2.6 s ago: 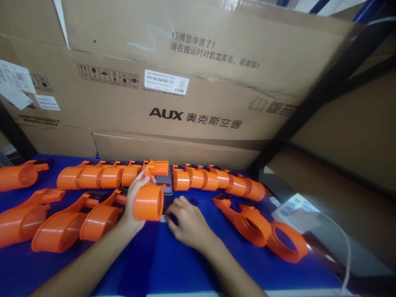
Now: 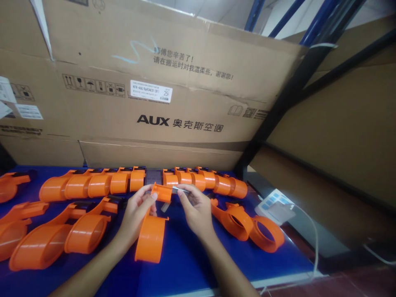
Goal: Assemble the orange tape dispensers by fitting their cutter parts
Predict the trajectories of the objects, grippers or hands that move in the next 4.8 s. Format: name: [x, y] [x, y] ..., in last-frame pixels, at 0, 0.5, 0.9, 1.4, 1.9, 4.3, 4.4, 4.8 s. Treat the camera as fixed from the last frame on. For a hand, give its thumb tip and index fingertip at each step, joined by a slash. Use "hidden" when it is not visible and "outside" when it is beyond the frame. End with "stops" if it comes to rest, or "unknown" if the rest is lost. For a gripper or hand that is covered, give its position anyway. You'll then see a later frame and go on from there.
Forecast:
orange tape dispenser: [153, 227] [158, 230] [153, 222] [153, 224] [156, 226] hidden hidden [147, 217]
metal cutter blade: [178, 189] [175, 188] [171, 184] [171, 187] [166, 186] hidden hidden [151, 174]
black roller: hidden hidden hidden hidden hidden [156, 215] [156, 215] [158, 197]
left hand: [157, 191]/[157, 186] [160, 194]/[161, 190] [152, 189]/[152, 189] [154, 189]/[153, 197] [159, 192]/[161, 195] unknown
right hand: [179, 190]/[177, 186] [178, 191]/[176, 183] [184, 188]/[179, 184] [182, 189]/[178, 185] [179, 191]/[175, 188] [153, 215]/[149, 209] [152, 216]/[147, 209] [164, 203]/[161, 197]

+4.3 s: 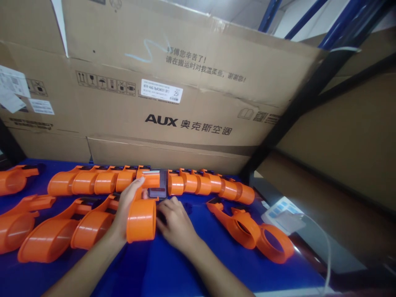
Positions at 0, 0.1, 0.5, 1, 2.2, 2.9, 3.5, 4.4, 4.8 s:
orange tape dispenser: hidden hidden [152, 218] [160, 228] [158, 228] [160, 229] [159, 238] [162, 233] [162, 231]
metal cutter blade: hidden hidden [157, 175] [163, 184] [163, 183] [163, 185] [168, 191] [165, 189] [163, 187]
black roller: [160, 216] [160, 217] [164, 199] [175, 189] [163, 188] [162, 189] [167, 196] [165, 195] [163, 192]
small blue end cap: hidden hidden hidden hidden hidden [185, 210] [182, 211] [184, 194] [180, 196]
right hand: [157, 216]/[154, 210] [156, 217]/[151, 210] [169, 204]/[166, 198] [183, 195]/[183, 185] [187, 196]/[189, 203] [184, 211]/[184, 208] [182, 213]/[177, 206] [185, 194]/[183, 191] [180, 195]/[184, 196]

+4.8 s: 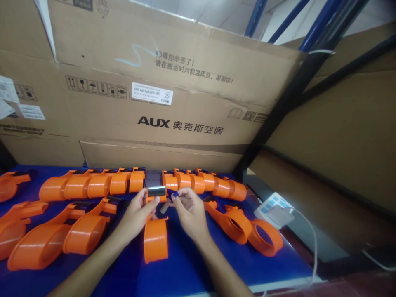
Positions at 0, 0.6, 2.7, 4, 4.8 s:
orange tape dispenser: [156, 230] [157, 231] hidden [143, 221] [153, 220]
small blue end cap: [173, 196] [169, 196] hidden [138, 182] [144, 184]
right hand: [173, 194]/[177, 195] [169, 200]/[173, 205] [169, 198]/[163, 201] [150, 219]/[150, 212] [170, 189]/[163, 190]

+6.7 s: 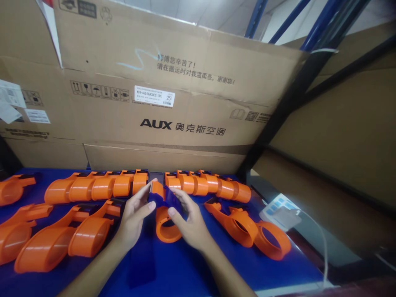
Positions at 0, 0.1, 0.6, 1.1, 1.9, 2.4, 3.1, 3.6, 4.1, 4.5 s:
orange tape dispenser: [165, 214] [163, 211] [150, 201] [149, 201] [170, 233] [172, 214] [204, 223] [214, 223] stops
orange tape dispenser: [14, 237] [14, 237] [14, 237] [14, 237] [14, 237] [14, 237] [14, 237] [53, 208] [79, 189] [158, 209]
translucent blue guard plate: [173, 200] [173, 204] [168, 207] [167, 207] [167, 208] [162, 204] hidden hidden hidden hidden
left hand: [153, 200]/[152, 180] [152, 200]/[152, 180] [160, 200]/[154, 186] [159, 200]/[153, 189] [159, 196]/[159, 198] [157, 190]/[156, 205] [138, 244]/[147, 230] unknown
right hand: [169, 207]/[170, 187] [165, 212]/[170, 187] [162, 216]/[168, 191] [161, 217]/[167, 192] [175, 200]/[171, 214] [174, 228]/[174, 201] [206, 217]/[212, 211] [219, 216]/[220, 205] [171, 199]/[170, 185] [167, 176]/[165, 183]

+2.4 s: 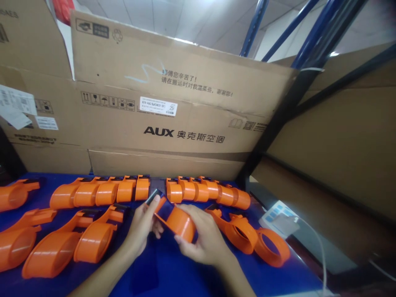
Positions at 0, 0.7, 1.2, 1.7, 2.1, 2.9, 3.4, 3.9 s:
orange tape dispenser: [175, 220] [206, 229] [216, 229] stops
orange tape dispenser: [17, 242] [17, 242] [56, 213] [82, 194] [159, 215] [146, 243] [143, 237] [146, 242]
metal cutter blade: hidden [167, 217] [167, 217] [167, 217] [168, 217] [169, 218] [171, 212] [178, 193]
left hand: [160, 196]/[159, 211] [142, 249]/[152, 235] unknown
right hand: [177, 234]/[177, 207] [207, 223]/[213, 218] [220, 222]/[221, 211] [175, 205]/[173, 191] [170, 182]/[168, 189] [165, 219]/[172, 213] [164, 209]/[165, 215] [178, 191]/[174, 193]

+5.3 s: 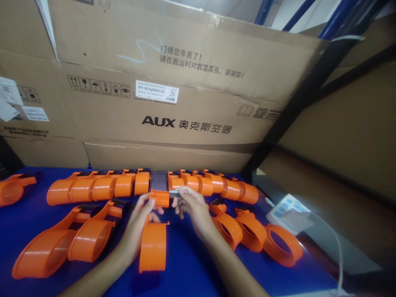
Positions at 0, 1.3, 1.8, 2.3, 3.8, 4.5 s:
orange tape dispenser: [154, 236] [157, 237] [154, 239] hidden [157, 244] [158, 247]
metal cutter blade: [177, 192] [171, 192] [163, 191] hidden [159, 193] [162, 195]
left hand: [155, 199]/[156, 199] [158, 200]/[164, 205] [157, 199]/[158, 197] unknown
right hand: [180, 187]/[177, 195] [184, 191]/[176, 179] unknown

